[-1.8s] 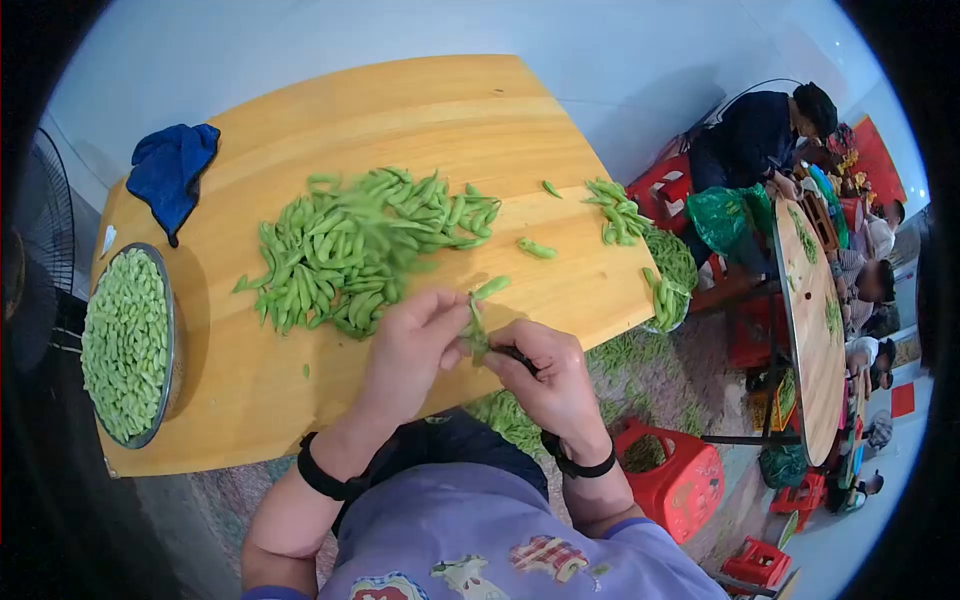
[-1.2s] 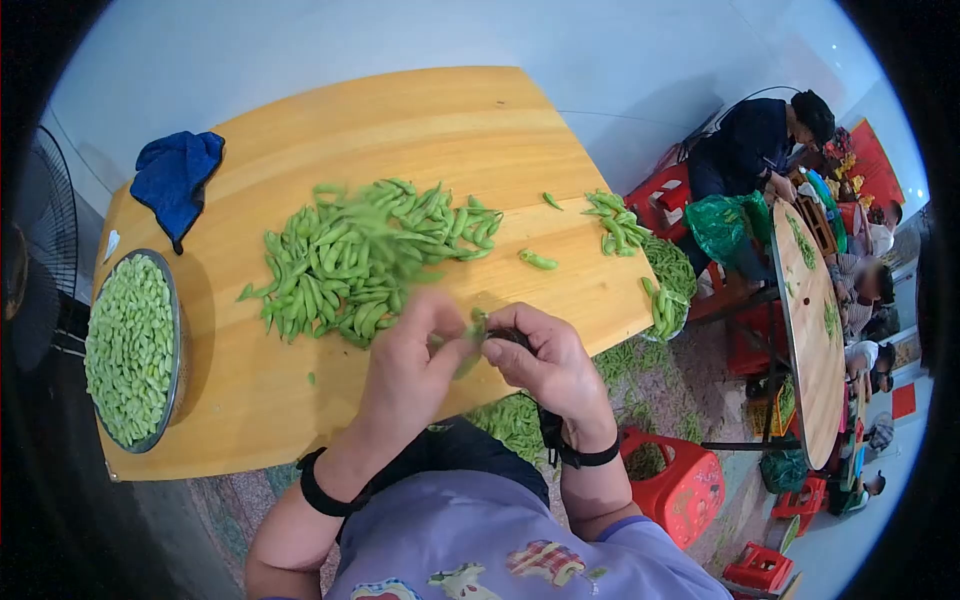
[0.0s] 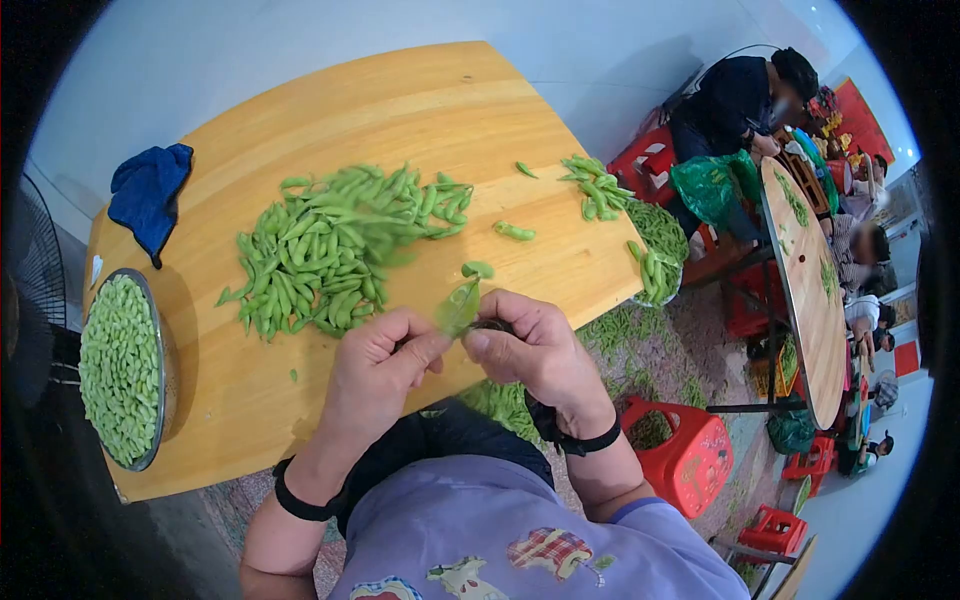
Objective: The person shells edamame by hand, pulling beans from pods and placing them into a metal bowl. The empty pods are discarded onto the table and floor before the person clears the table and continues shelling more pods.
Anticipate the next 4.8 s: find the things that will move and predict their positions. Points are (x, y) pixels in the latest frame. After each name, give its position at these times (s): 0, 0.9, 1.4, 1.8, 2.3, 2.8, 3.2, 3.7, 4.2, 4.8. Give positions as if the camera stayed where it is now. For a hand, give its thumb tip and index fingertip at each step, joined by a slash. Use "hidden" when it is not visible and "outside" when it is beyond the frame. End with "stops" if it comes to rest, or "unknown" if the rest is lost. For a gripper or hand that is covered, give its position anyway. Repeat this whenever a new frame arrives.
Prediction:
small black shelling tool: (489, 325) (540, 317) (497, 340) (540, 327) (525, 345) (509, 339) (499, 341) (486, 342) (541, 340) (520, 358)
handful of green edamame pods: (459, 309) (506, 298) (470, 318) (511, 327) (473, 286) (387, 290) (420, 301) (399, 304) (489, 324) (496, 305)
left hand: (441, 336)/(439, 351) (497, 335)/(480, 337) (458, 338)/(471, 330) (478, 337)/(486, 313) (468, 298)/(469, 296) (454, 299)/(444, 302) (467, 328)/(438, 327) (454, 335)/(449, 342) (494, 348)/(493, 352) (490, 315)/(489, 318)
right hand: (472, 339)/(464, 333) (519, 332)/(527, 329) (490, 351)/(497, 339) (532, 349)/(523, 345) (502, 357)/(507, 301) (484, 358)/(483, 334) (475, 361)/(467, 346) (481, 361)/(467, 349) (522, 356)/(511, 352) (496, 357)/(500, 348)

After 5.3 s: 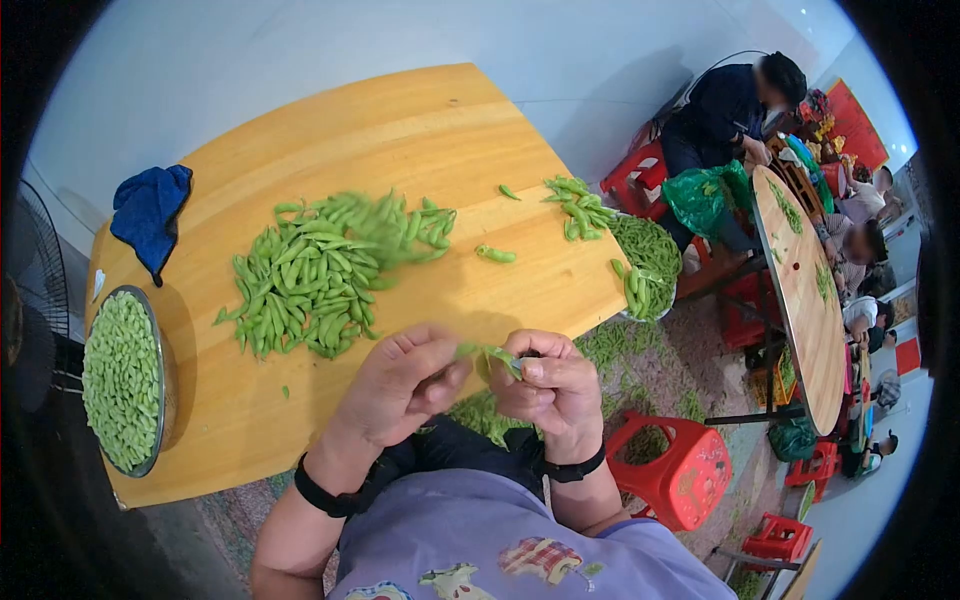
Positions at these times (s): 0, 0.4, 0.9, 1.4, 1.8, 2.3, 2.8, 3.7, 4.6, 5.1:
small black shelling tool: (528, 355) (536, 363) (509, 370) (512, 380) (604, 300) (539, 295) (513, 287) (554, 328) (503, 342) (502, 337)
handful of green edamame pods: (489, 355) (455, 345) (464, 367) (474, 377) hidden hidden hidden hidden hidden hidden
handful of green edamame pods: hidden hidden hidden hidden hidden (452, 189) (481, 269) (530, 324) (494, 300) (482, 302)
left hand: (443, 347)/(451, 347) (438, 350)/(447, 339) (443, 361)/(444, 353) (447, 373)/(449, 371) (428, 227)/(424, 224) (441, 193)/(433, 194) (478, 245)/(474, 252) (515, 294)/(517, 293) (477, 298)/(484, 305) (472, 313)/(483, 308)
right hand: (533, 363)/(518, 369) (517, 376)/(510, 329) (490, 388)/(491, 369) (497, 393)/(498, 377) (586, 307)/(607, 257) (526, 303)/(523, 302) (500, 295)/(484, 285) (548, 338)/(533, 330) (491, 338)/(498, 325) (485, 334)/(492, 320)

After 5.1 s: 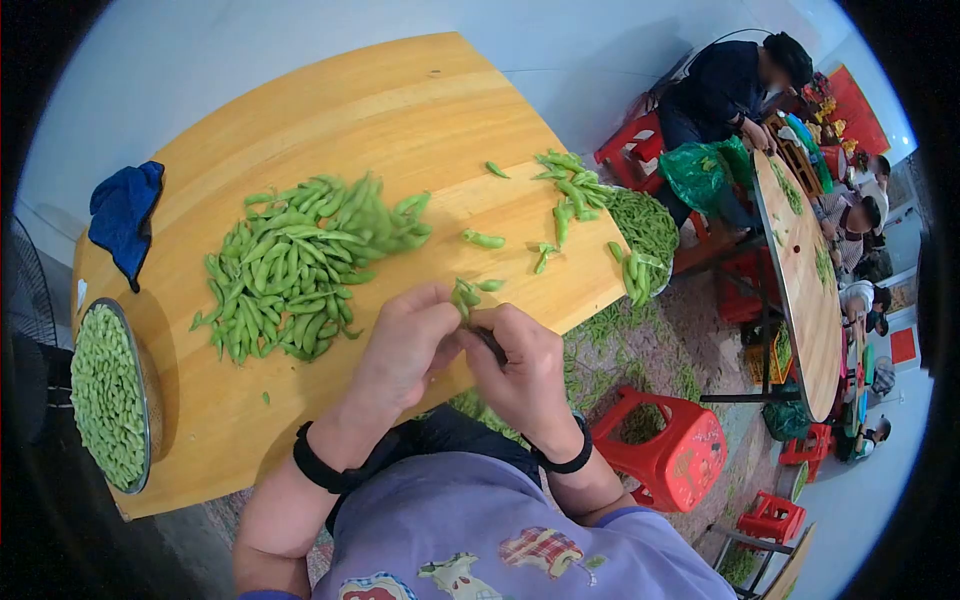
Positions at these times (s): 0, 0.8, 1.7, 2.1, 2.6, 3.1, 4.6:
small black shelling tool: (489, 342) (523, 293) (513, 346) (516, 357) (519, 351) (526, 356) (527, 362)
handful of green edamame pods: (465, 301) (491, 302) (477, 304) (483, 312) (491, 324) (488, 329) (508, 305)
left hand: (454, 314)/(467, 308) (475, 336)/(475, 334) (470, 316)/(463, 314) (475, 322)/(474, 316) (483, 333)/(479, 341) (495, 371)/(498, 347) (488, 328)/(479, 337)
right hand: (469, 338)/(476, 323) (538, 314)/(513, 317) (486, 356)/(485, 343) (491, 365)/(488, 352) (501, 361)/(486, 358) (502, 369)/(497, 370) (503, 370)/(501, 359)

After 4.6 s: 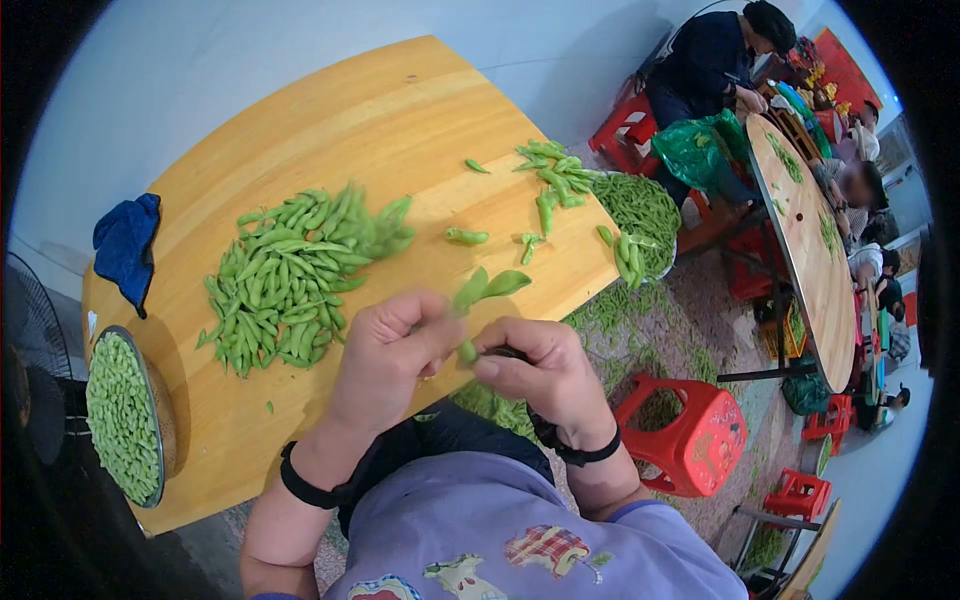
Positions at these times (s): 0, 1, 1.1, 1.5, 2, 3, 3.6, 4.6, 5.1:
small black shelling tool: (506, 352) (514, 344) (517, 337) (495, 362) (567, 281) (484, 323) (494, 356) (478, 350) (464, 361)
handful of green edamame pods: (480, 297) (466, 328) (471, 330) (450, 347) hidden hidden hidden hidden hidden
green edamame pod: hidden hidden hidden hidden hidden (443, 325) (457, 382) (447, 322) (440, 334)
left hand: (461, 321)/(453, 330) (447, 326)/(449, 316) (445, 330)/(445, 319) (417, 337)/(422, 325) (379, 302)/(386, 295) (431, 297)/(434, 297) (448, 345)/(443, 354) (433, 319)/(445, 311) (437, 335)/(445, 324)
right hand: (481, 362)/(480, 351) (487, 347)/(492, 344) (490, 342)/(494, 339) (470, 364)/(475, 354) (548, 284)/(552, 256) (463, 344)/(449, 331) (467, 377)/(460, 369) (455, 350)/(464, 332) (448, 358)/(453, 338)

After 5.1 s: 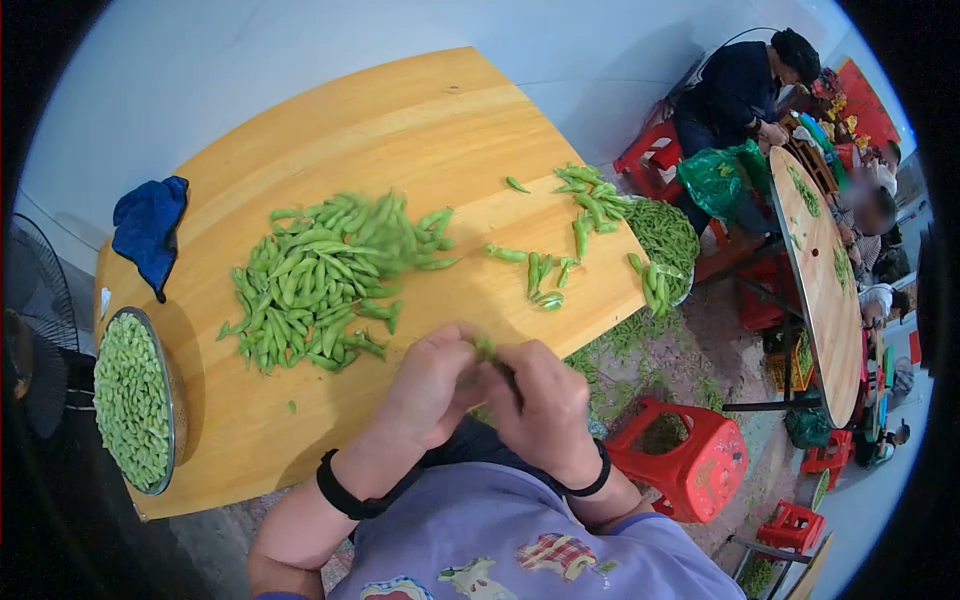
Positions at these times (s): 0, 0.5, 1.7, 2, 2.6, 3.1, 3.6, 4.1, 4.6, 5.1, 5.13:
small black shelling tool: (509, 378) (557, 343) (507, 340) (518, 358) (528, 397) (515, 389) (529, 384) (543, 378) (532, 363) (516, 337) (515, 338)
handful of green edamame pods: hidden hidden (469, 332) (478, 349) (487, 416) (482, 379) (503, 396) (504, 382) (496, 346) (484, 322) (483, 325)
left hand: (479, 350)/(488, 340) (416, 261)/(414, 243) (469, 294)/(463, 300) (478, 312)/(473, 319) (473, 365)/(468, 385) (486, 351)/(475, 366) (498, 366)/(487, 378) (503, 379)/(498, 377) (473, 347)/(482, 338) (446, 336)/(456, 334) (449, 336)/(459, 335)
right hand: (492, 374)/(500, 355) (537, 343)/(548, 307) (484, 355)/(474, 346) (490, 369)/(486, 358) (504, 422)/(487, 413) (499, 394)/(502, 381) (534, 407)/(512, 413) (525, 388)/(523, 396) (510, 366)/(502, 370) (496, 342)/(489, 341) (493, 343)/(486, 339)

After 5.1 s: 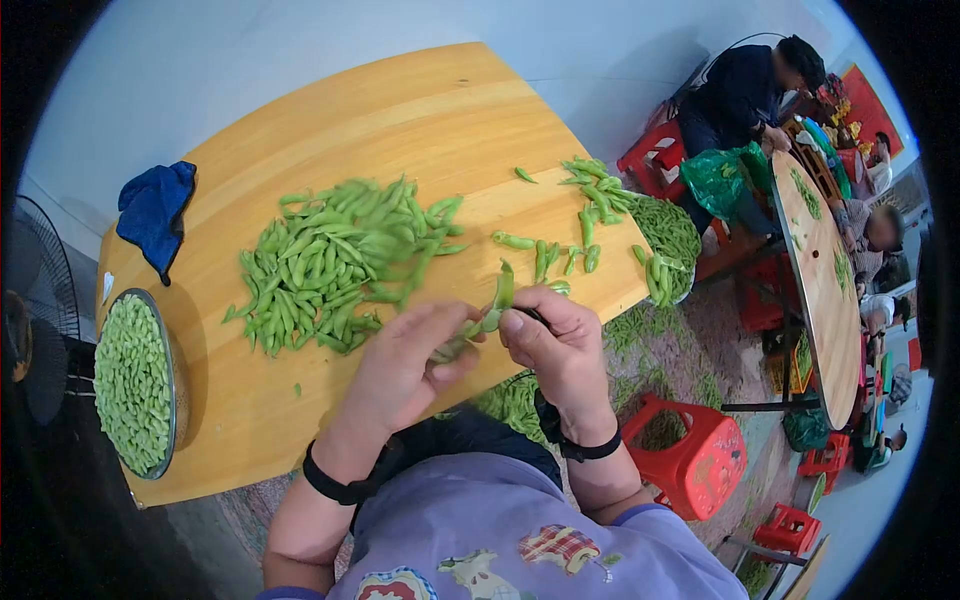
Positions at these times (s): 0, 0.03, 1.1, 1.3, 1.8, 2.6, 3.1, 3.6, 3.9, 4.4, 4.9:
small black shelling tool: (528, 315) (527, 316) (520, 321) (523, 315) (530, 303) (485, 316) (502, 310) (508, 315) (508, 312) (481, 306) (575, 297)
green edamame pod: hidden hidden hidden hidden hidden (412, 345) (446, 346) (446, 363) (456, 339) (431, 330) hidden
left hand: (459, 314)/(468, 312) (462, 313)/(471, 313) (488, 353)/(489, 332) (493, 355)/(487, 337) (428, 301)/(436, 302) (400, 294)/(421, 308) (424, 315)/(444, 325) (436, 354)/(439, 352) (427, 360)/(429, 345) (405, 365)/(399, 333) (134, 374)/(135, 365)
right hand: (509, 319)/(501, 319) (505, 320)/(498, 317) (508, 328)/(515, 349) (509, 319)/(513, 340) (503, 309)/(501, 299) (458, 333)/(451, 287) (469, 333)/(468, 325) (482, 346)/(478, 331) (476, 334)/(480, 321) (465, 319)/(467, 309) (546, 296)/(556, 292)

